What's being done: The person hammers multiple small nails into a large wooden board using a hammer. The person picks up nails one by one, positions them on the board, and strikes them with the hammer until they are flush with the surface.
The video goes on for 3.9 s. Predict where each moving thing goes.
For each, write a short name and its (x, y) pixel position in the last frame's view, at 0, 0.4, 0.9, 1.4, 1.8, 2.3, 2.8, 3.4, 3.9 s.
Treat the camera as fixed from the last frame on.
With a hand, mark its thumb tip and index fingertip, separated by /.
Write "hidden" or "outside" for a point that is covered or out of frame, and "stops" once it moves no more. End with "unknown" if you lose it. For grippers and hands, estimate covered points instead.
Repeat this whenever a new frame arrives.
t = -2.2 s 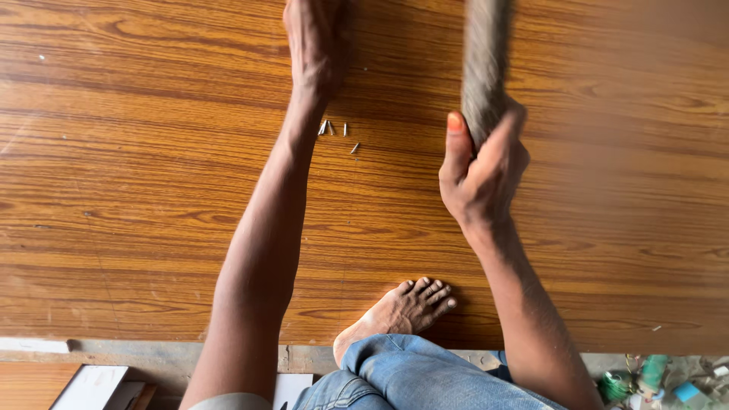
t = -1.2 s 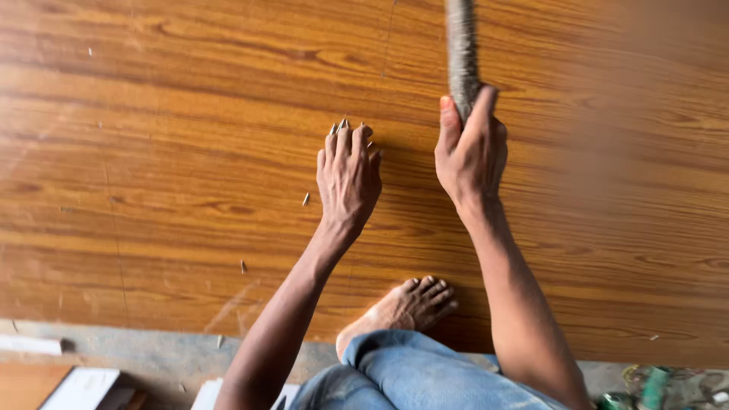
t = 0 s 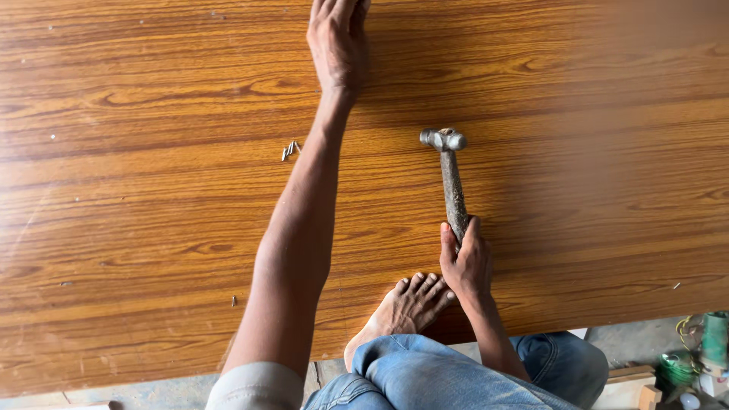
ball-peen hammer with wooden handle: (452, 184) (446, 142) (428, 56) (433, 52) (429, 48) (448, 68) (433, 58) (464, 192) (453, 194)
left hand: outside (371, 5)/outside (369, 6)/outside (367, 23)/(358, 9) (362, 58)/(355, 55) (361, 58)/(358, 55) (359, 59)/(352, 52) (301, 165)/(291, 164) (322, 167)/(320, 168)
right hand: (444, 226)/(461, 227) (440, 190)/(448, 197) (428, 108)/(456, 93) (428, 106)/(454, 102) (421, 98)/(444, 97) (427, 110)/(457, 98) (426, 105)/(462, 81) (449, 237)/(480, 229) (443, 238)/(468, 232)

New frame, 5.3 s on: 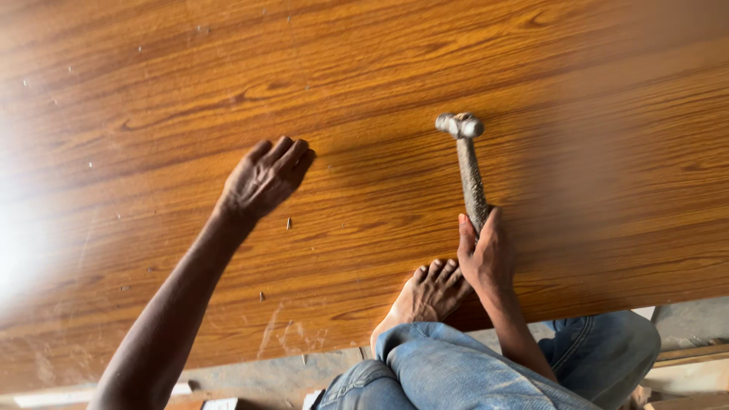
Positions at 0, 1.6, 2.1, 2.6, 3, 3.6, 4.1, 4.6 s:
ball-peen hammer with wooden handle: (469, 172) (506, 29) (553, 36) (485, 25) (527, 32) (505, 137) (501, 155) (503, 156)
small steel nail: (287, 155) (287, 155) (287, 155) (287, 155) (287, 155) (287, 155) (283, 171) (280, 186)
right hand: (461, 219)/(490, 211) (488, 86)/(514, 82) (491, 80)/(529, 70) (477, 77)/(509, 65) (487, 61)/(532, 53) (485, 182)/(522, 170) (483, 204)/(512, 197) (484, 205)/(512, 201)

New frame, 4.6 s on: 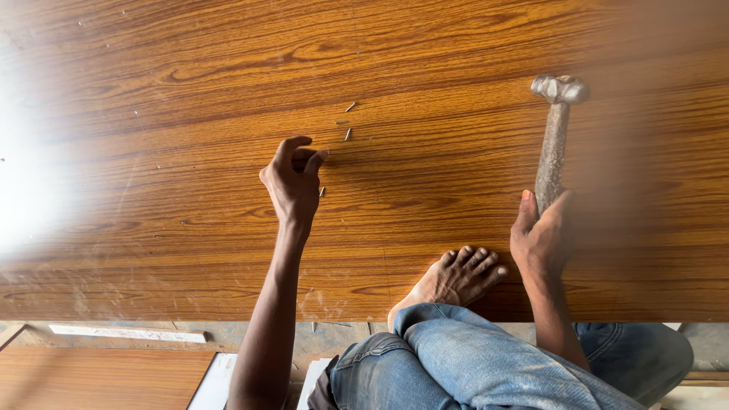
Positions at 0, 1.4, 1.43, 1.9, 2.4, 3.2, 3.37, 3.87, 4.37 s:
ball-peen hammer with wooden handle: (554, 145) (543, 148) (548, 144) (673, 24) outside (664, 4) (702, 6) (632, 61) (554, 172)
right hand: (524, 195)/(555, 194) (525, 192)/(538, 191) (529, 188)/(541, 188) (637, 64)/(659, 65) (672, 38)/(710, 34) (636, 29)/(698, 19) (661, 13)/(722, 1) (589, 125)/(610, 115) (528, 215)/(552, 218)

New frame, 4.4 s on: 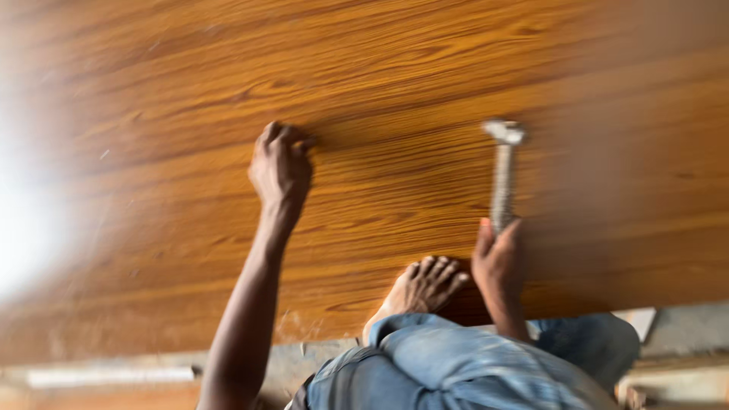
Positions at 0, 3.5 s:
ball-peen hammer with wooden handle: (502, 180) (596, 95)
left hand: (305, 144)/(303, 142) (486, 68)/(486, 41)
right hand: (483, 221)/(506, 222) (555, 147)/(552, 167)

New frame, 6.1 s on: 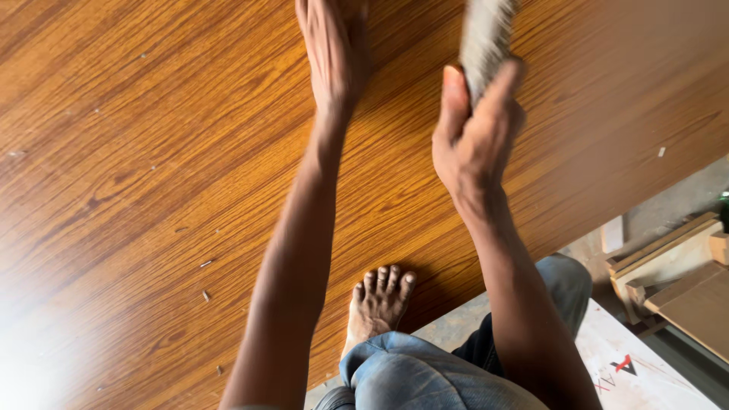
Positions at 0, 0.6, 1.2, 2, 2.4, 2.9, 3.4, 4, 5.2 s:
ball-peen hammer with wooden handle: (487, 34) (431, 29) (424, 36) (447, 193) (445, 231) (443, 218) (450, 96) (474, 89) (463, 195)
left hand: (357, 13)/outside (344, 49)/(329, 25) (347, 49)/(332, 21) (211, 268)/(217, 256) (349, 130)/(350, 127) (399, 31)/(401, 27) (397, 35)/(390, 19) (363, 86)/(348, 56) (214, 297)/(201, 295)
right hand: (445, 64)/(476, 51) (416, 50)/(443, 41) (414, 51)/(464, 20) (438, 246)/(449, 250) (431, 278)/(435, 284) (430, 268)/(434, 272) (447, 155)/(466, 150) (456, 150)/(479, 145) (448, 244)/(474, 241)

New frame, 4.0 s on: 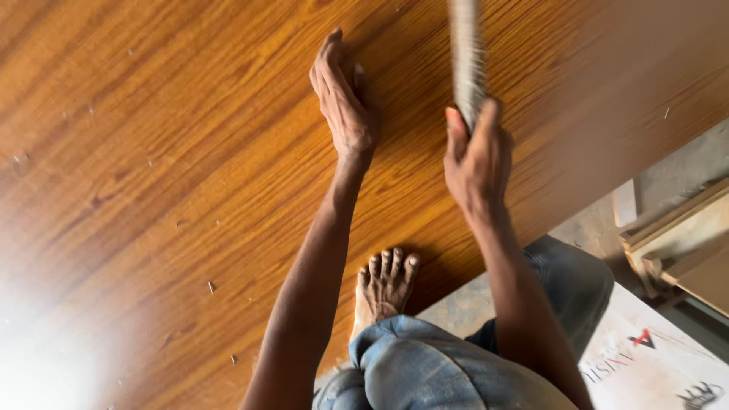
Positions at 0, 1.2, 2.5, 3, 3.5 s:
ball-peen hammer with wooden handle: (466, 57) (464, 170) (497, 171) (471, 145) (518, 142)
left hand: (355, 64)/(337, 35) (226, 285)/(213, 284) (443, 85)/(442, 83) (434, 86)/(426, 84) (386, 76)/(393, 59)
right hand: (452, 121)/(475, 115) (452, 220)/(478, 216) (474, 226)/(484, 227) (465, 206)/(479, 208) (484, 201)/(498, 195)

